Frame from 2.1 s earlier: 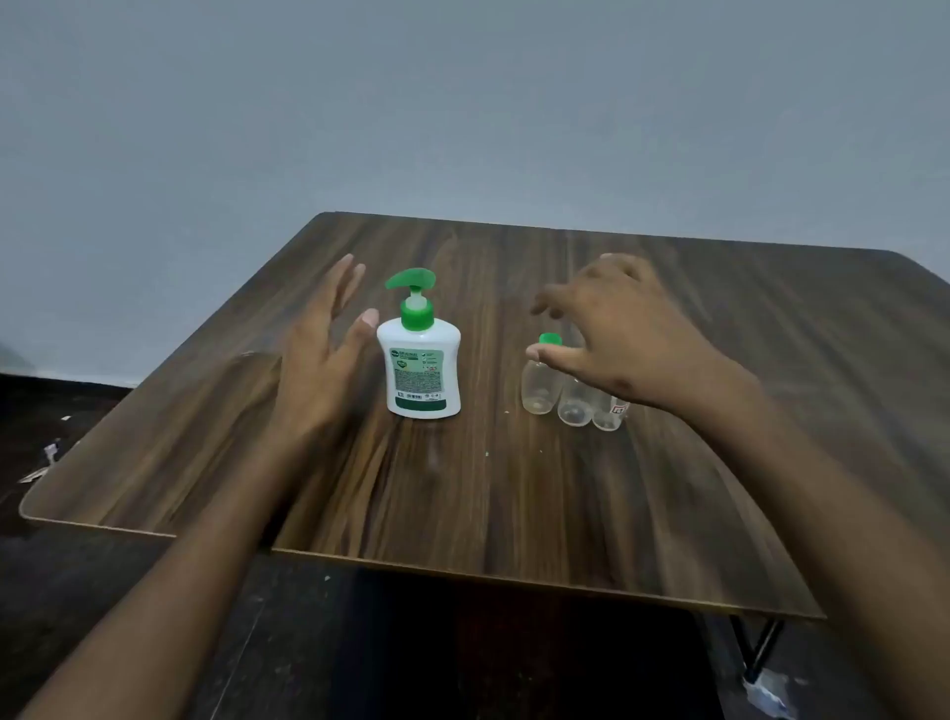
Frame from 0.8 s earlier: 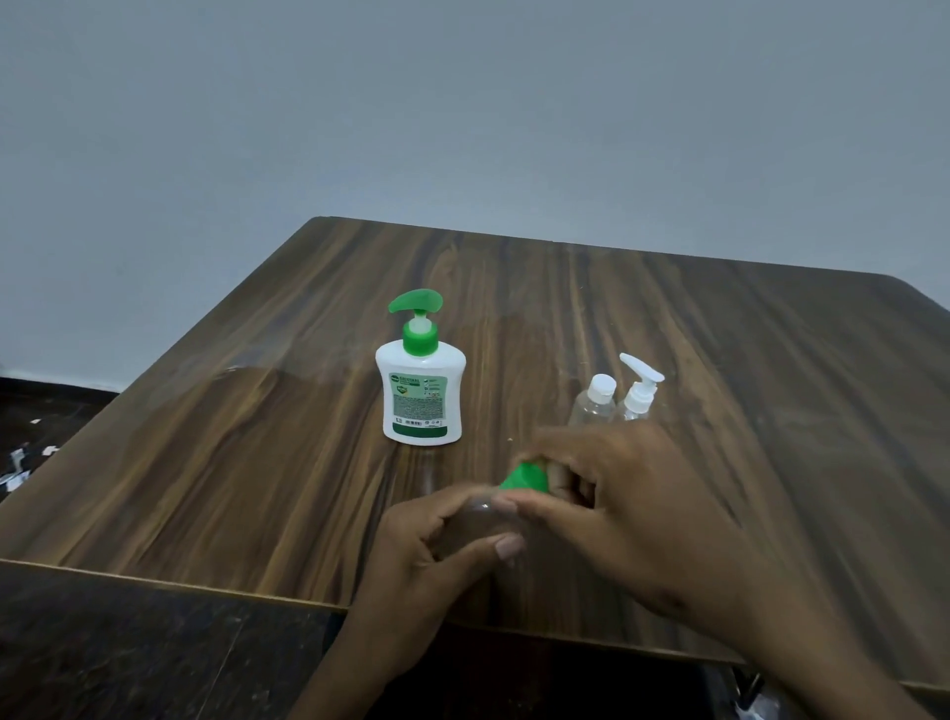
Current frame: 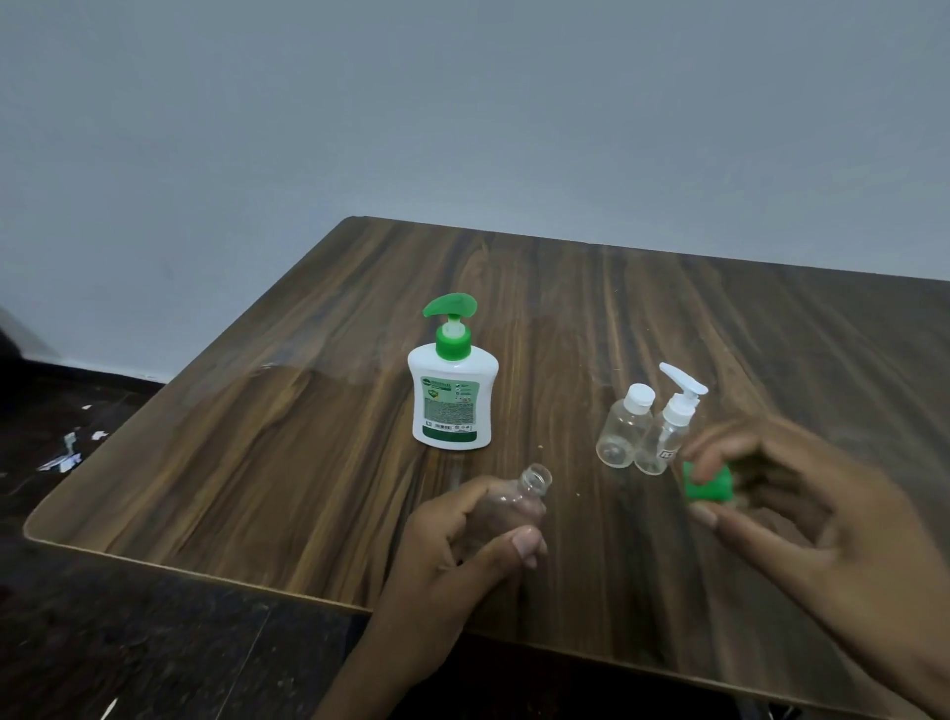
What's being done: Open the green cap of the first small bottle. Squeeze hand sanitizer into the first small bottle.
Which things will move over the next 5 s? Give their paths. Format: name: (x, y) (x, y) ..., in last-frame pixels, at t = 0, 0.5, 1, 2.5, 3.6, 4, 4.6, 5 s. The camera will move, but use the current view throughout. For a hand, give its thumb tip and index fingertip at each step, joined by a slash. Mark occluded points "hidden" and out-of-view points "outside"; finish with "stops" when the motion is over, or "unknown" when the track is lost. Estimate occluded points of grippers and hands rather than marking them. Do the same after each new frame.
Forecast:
small clear plastic bottle: (502, 517) (376, 444) (373, 375) (371, 351) (366, 345) (369, 342) (377, 338) (384, 338)
green bottle cap: (708, 481) (705, 507) stops
left hand: (531, 524)/(536, 513) (390, 446)/(401, 430) (387, 378)/(384, 330) (388, 360)/(383, 319) (386, 348)/(384, 312) (390, 349)/(387, 311) (388, 350)/(382, 313) (378, 352)/(373, 310)
right hand: (694, 519)/(701, 484) (703, 525)/(706, 508) (626, 294)/(615, 288) (459, 272)/(436, 260) (455, 274)/(443, 263) stops

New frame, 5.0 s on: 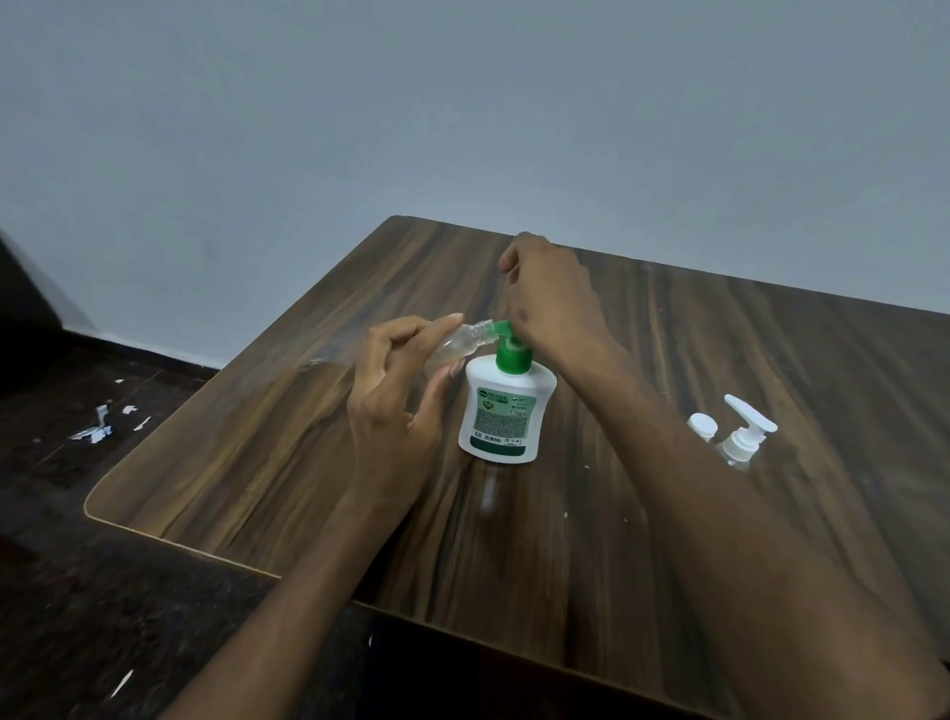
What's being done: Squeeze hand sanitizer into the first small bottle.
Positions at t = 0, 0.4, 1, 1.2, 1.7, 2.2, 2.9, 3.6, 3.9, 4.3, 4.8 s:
left hand: (441, 361)/(440, 318) (436, 367)/(423, 335) (423, 369)/(412, 341) (426, 369)/(414, 339) (423, 371)/(415, 344) (425, 372)/(416, 346) (433, 371)/(421, 339) stops

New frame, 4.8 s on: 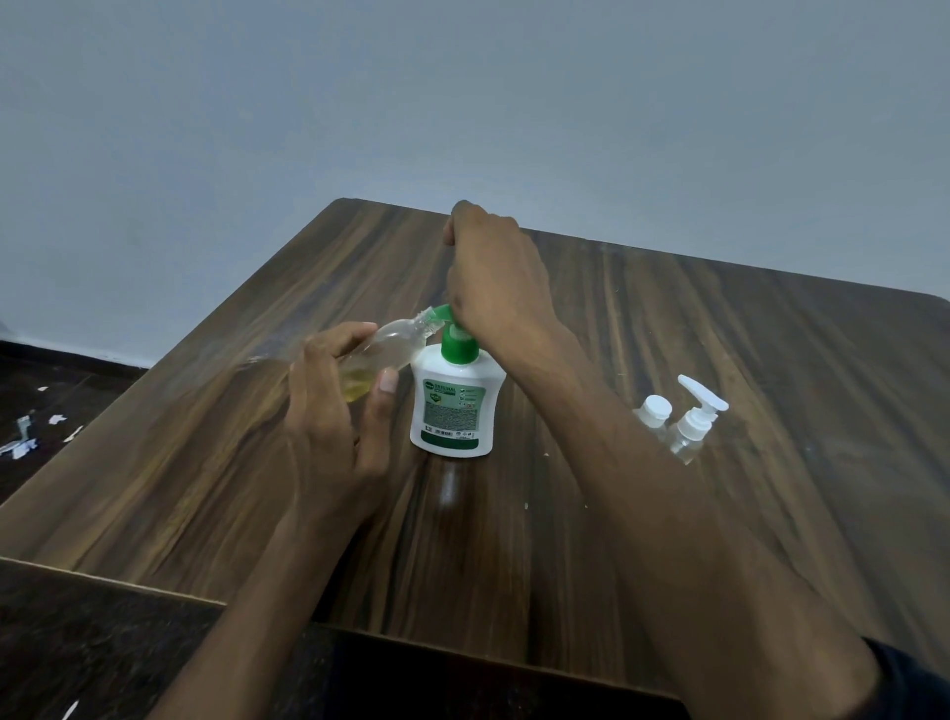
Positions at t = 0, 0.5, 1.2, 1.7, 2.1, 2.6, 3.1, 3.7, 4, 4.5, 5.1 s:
right hand: (479, 272)/(456, 241) (480, 263)/(455, 238) (473, 265)/(451, 241) (471, 265)/(450, 242) (475, 273)/(461, 266) (471, 273)/(455, 261) (465, 276)/(451, 253) stops

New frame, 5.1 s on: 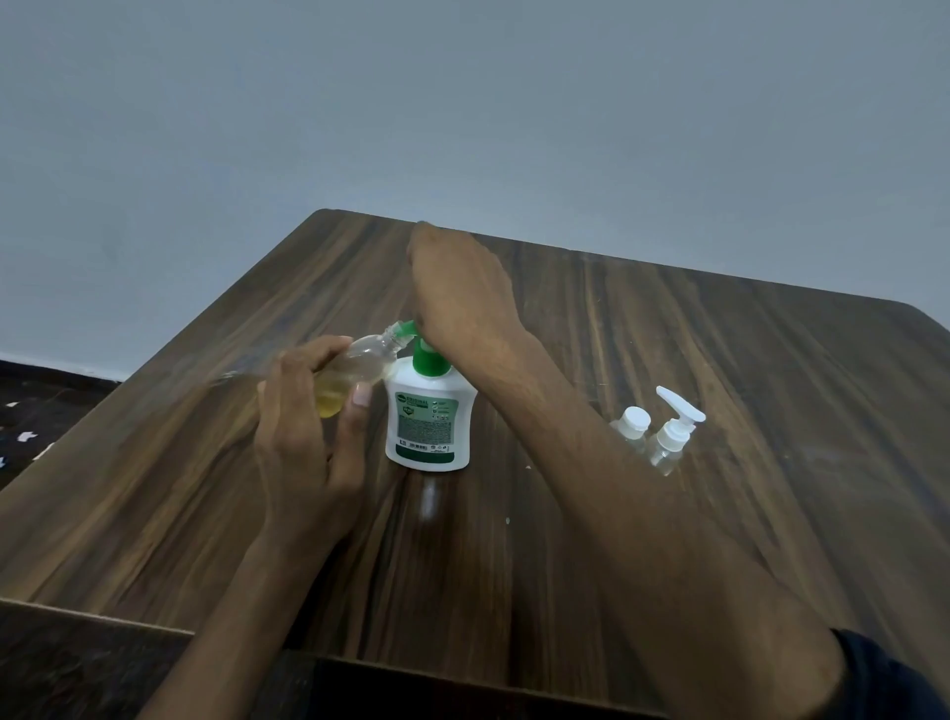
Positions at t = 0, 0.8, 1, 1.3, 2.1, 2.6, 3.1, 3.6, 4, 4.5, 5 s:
right hand: (435, 290)/(424, 267) (448, 274)/(430, 244) (449, 278)/(433, 246) (447, 282)/(428, 247) (450, 287)/(427, 244) (452, 287)/(428, 244) (453, 283)/(428, 243) (451, 285)/(425, 241) (447, 280)/(422, 243) (451, 284)/(426, 245) (453, 276)/(424, 240)

